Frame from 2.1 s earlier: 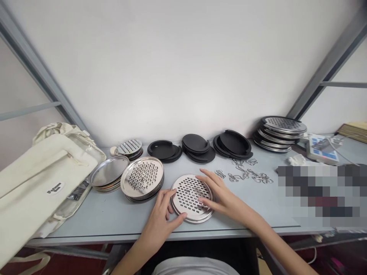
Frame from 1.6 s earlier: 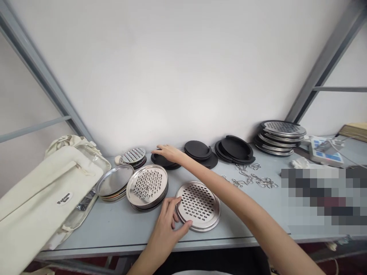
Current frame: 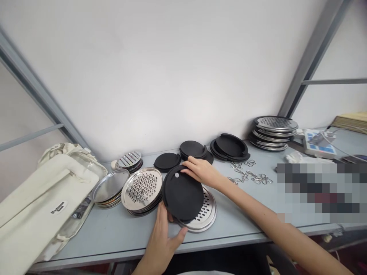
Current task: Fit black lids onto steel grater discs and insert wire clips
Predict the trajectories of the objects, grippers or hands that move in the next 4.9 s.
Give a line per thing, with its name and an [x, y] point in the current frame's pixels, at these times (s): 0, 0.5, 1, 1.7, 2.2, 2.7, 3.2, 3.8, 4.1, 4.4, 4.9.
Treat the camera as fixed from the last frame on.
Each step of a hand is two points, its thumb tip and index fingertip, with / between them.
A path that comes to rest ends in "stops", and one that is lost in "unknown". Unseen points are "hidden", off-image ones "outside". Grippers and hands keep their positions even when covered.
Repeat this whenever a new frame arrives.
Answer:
perforated steel grater disc: [204, 211] [204, 211] [211, 208] [214, 152] [215, 193] [201, 206] [194, 205] [190, 204] [189, 203] [192, 204] [201, 199]
round black lid: [182, 194] [180, 205] [186, 210] [183, 206] [191, 215] [179, 202] [177, 208] [174, 209] [173, 208] [174, 209] [194, 192]
left hand: [180, 223]/[168, 197] [173, 213]/[170, 221] [176, 218]/[175, 226] [174, 211]/[175, 235] [187, 244]/[188, 224] [188, 235]/[181, 207] [185, 233]/[174, 196] [184, 231]/[178, 199] [185, 232]/[177, 196] [184, 229]/[178, 201] [176, 225]/[162, 194]
right hand: [182, 171]/[183, 168] [187, 172]/[191, 178] [200, 185]/[195, 182] [223, 142]/[222, 141] [220, 172]/[215, 167] [216, 190]/[210, 181] [212, 228]/[204, 185] [203, 230]/[199, 184] [201, 232]/[200, 184] [204, 236]/[199, 186] [211, 206]/[211, 200]

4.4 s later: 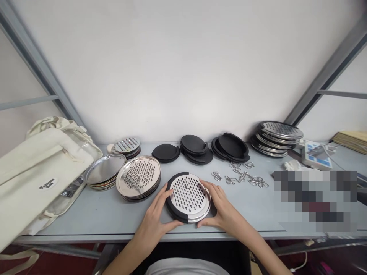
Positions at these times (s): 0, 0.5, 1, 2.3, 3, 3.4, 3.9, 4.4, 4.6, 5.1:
perforated steel grater disc: [190, 196] [200, 193] hidden hidden hidden hidden hidden hidden hidden hidden
round black lid: [170, 199] [192, 185] [195, 193] [188, 198] stops
left hand: [177, 219]/[174, 192] [171, 215]/[160, 183] [169, 206]/[172, 190] [170, 205]/[173, 205] [170, 204]/[173, 205] [169, 205]/[172, 206] stops
right hand: [197, 228]/[198, 181] [209, 201]/[207, 195] [213, 187]/[218, 206] [240, 175]/[239, 171] [243, 183]/[238, 179] [243, 183]/[241, 179] [248, 181]/[248, 177] [252, 174]/[258, 179] [252, 175]/[258, 178] [252, 172]/[255, 172]

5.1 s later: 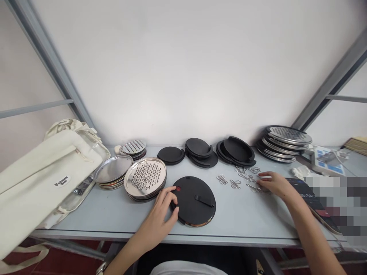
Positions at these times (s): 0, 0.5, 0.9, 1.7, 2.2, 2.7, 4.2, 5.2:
metal wire clip: [257, 177] [255, 173] [257, 172] [215, 194] [210, 196] [210, 196] [216, 192] [213, 190]
left hand: [174, 208]/[177, 207] [174, 208]/[178, 207] [175, 208]/[178, 207] [206, 212]/[206, 197] [209, 200]/[207, 197] [206, 199]/[206, 201] [204, 206]/[206, 200] [204, 193]/[202, 194]
right hand: [259, 177]/[261, 177] [255, 173]/[256, 174] [260, 172]/[257, 173] [221, 187]/[221, 177] [216, 190]/[215, 183] [217, 193]/[212, 190] [218, 192]/[218, 202] [218, 191]/[219, 193]

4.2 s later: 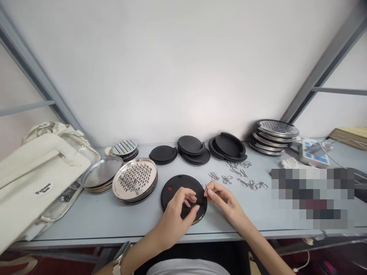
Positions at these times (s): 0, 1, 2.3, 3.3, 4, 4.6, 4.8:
left hand: [194, 204]/[196, 198] [195, 191]/[192, 192] [201, 192]/[209, 183] [201, 193]/[209, 187] [200, 193]/[209, 189] stops
right hand: [207, 190]/[207, 200] [208, 188]/[209, 190] [205, 189]/[207, 197] [205, 190]/[210, 199] stops

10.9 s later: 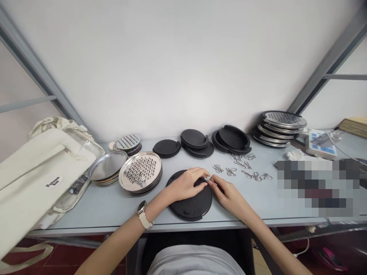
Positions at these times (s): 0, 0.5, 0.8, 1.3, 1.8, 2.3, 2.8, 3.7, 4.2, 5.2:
round black lid: [189, 196] [189, 197] [190, 197] [190, 197] [190, 197] [190, 196] [188, 194] [189, 196] [187, 189] [185, 189]
left hand: [206, 183]/[212, 179] [206, 184]/[213, 180] [207, 185]/[214, 180] [208, 186]/[214, 180] [207, 185]/[214, 181] [207, 184]/[214, 181] [204, 181]/[211, 176] [202, 184]/[208, 176] [199, 179]/[204, 173] [197, 178]/[201, 173]
right hand: [210, 181]/[214, 190] [211, 181]/[212, 189] [211, 181]/[214, 190] [212, 181]/[212, 189] [212, 180]/[213, 188] [212, 183]/[211, 188] [212, 184]/[212, 190] [215, 176]/[214, 184] [209, 172]/[209, 180] [205, 176]/[205, 183]

